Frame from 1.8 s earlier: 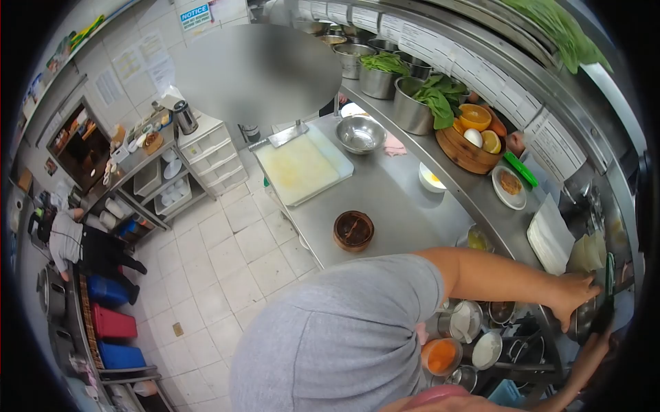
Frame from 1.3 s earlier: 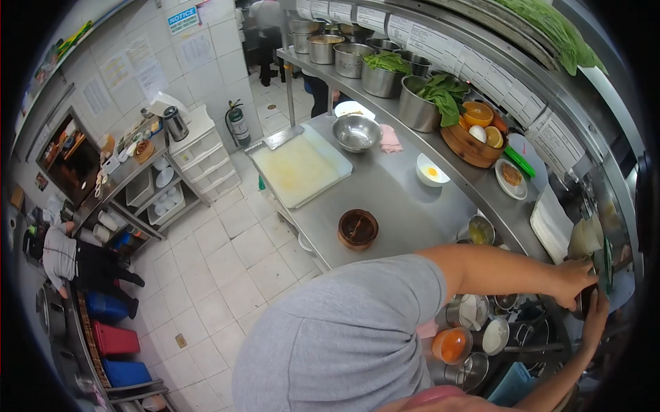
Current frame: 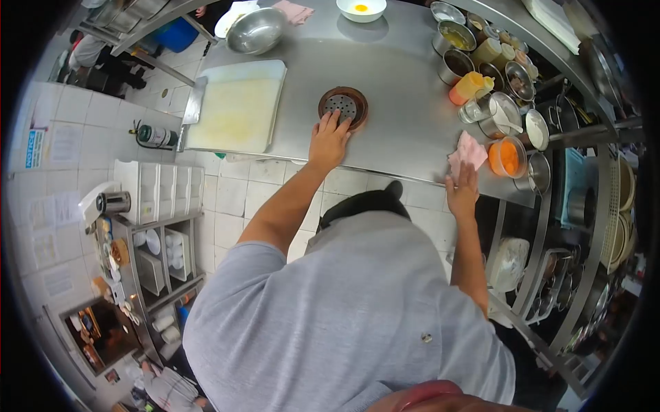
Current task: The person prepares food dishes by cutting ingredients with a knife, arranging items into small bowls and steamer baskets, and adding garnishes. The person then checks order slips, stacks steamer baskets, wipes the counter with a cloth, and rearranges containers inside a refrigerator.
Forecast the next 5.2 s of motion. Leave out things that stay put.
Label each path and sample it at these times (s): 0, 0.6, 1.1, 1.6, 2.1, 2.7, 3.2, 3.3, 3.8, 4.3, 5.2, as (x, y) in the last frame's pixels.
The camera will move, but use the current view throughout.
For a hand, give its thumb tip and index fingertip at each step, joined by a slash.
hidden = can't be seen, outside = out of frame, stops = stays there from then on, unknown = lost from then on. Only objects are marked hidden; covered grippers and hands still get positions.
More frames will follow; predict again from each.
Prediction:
dark perforated steamer plate: (341, 107) (319, 103) (319, 103) hidden hidden hidden hidden hidden hidden hidden hidden
left hand: (350, 135)/(349, 119) (363, 177)/(362, 164) (393, 300)/(399, 294) (477, 335)/(477, 330) (512, 370)/(512, 368) (547, 365)/(546, 362) (550, 338)/(550, 335) (550, 339)/(550, 336) (592, 308)/(590, 307) (593, 295)/(591, 297) (620, 233)/(619, 233)
right hand: (449, 178)/(464, 162) (387, 343)/(387, 342) (440, 374)/(438, 369) (421, 393)/(418, 393) (504, 398)/(503, 395) (499, 387)/(494, 387) (549, 369)/(547, 370) (565, 363)/(564, 362) (563, 349)/(560, 350) (608, 295)/(607, 295) (627, 234)/(625, 233)

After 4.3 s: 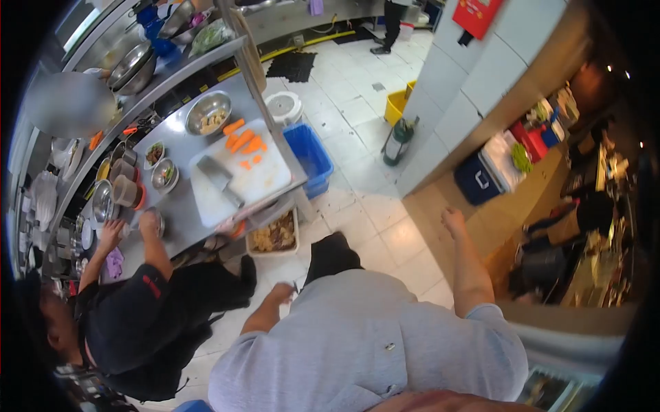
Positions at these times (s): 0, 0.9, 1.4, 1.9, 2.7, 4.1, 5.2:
gray refrigerator door: hidden hidden hidden hidden (492, 6) (518, 8) outside
left hand: (296, 283)/(295, 290) (337, 87)/(332, 92) (344, 46)/(341, 47) (383, 26)/(381, 27) (447, 5)/(446, 6) (500, 14)/(499, 15) (509, 10)/(508, 11)
right hand: (441, 210)/(441, 211) (387, 60)/(387, 65) (416, 45)/(417, 49) (437, 15)/(436, 18) (485, 32)/(484, 35) (528, 12)/(529, 14) (526, 4)/(527, 4)

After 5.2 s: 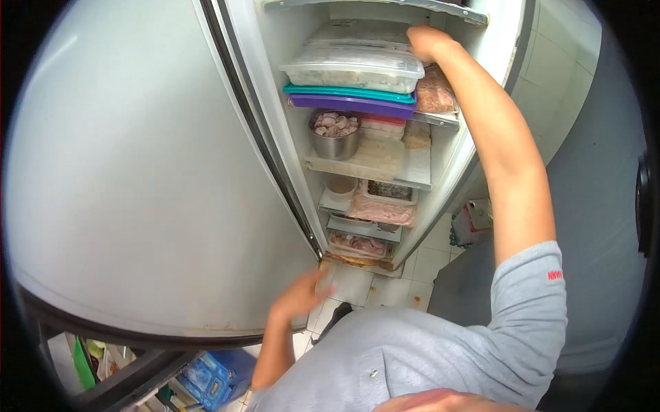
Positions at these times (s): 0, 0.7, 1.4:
clear plastic container lid: (366, 35) (379, 14) (366, 11)
left hand: (330, 293)/(323, 278) (358, 24)/(352, 23) (354, 18)/(349, 18)
right hand: (407, 44)/(411, 34) (396, 17)/(403, 22) (364, 45)/(355, 34)

